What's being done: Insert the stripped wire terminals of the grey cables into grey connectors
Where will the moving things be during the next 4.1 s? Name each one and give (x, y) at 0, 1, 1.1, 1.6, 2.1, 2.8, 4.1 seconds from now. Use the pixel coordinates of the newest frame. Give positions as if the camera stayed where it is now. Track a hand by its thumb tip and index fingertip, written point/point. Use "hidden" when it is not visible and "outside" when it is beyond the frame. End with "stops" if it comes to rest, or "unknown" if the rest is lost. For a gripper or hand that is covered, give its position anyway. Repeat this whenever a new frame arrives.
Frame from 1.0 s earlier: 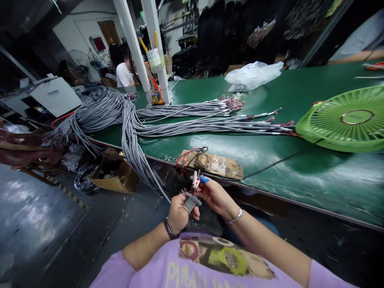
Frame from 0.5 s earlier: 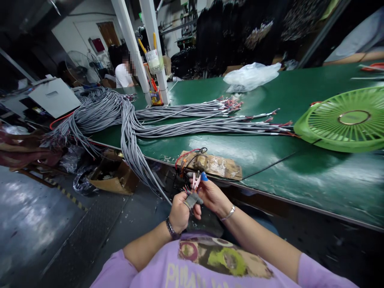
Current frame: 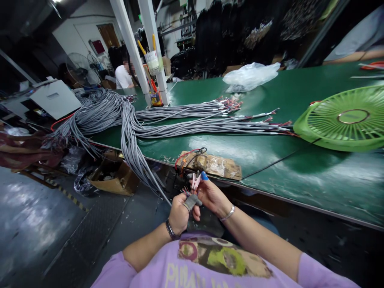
bundle of grey cables: (191, 202) (191, 201) (191, 202) (189, 203) (189, 200) (190, 200) (193, 219)
left hand: (196, 196)/(198, 204) (196, 195)/(197, 203) (195, 196)/(197, 203) (193, 196)/(196, 203) (193, 193)/(196, 199) (193, 194)/(194, 200) (202, 211)/(199, 218)
right hand: (200, 172)/(193, 177) (199, 173)/(195, 176) (199, 173)/(194, 177) (200, 177)/(194, 182) (200, 174)/(194, 181) (201, 172)/(192, 178) (204, 185)/(206, 188)

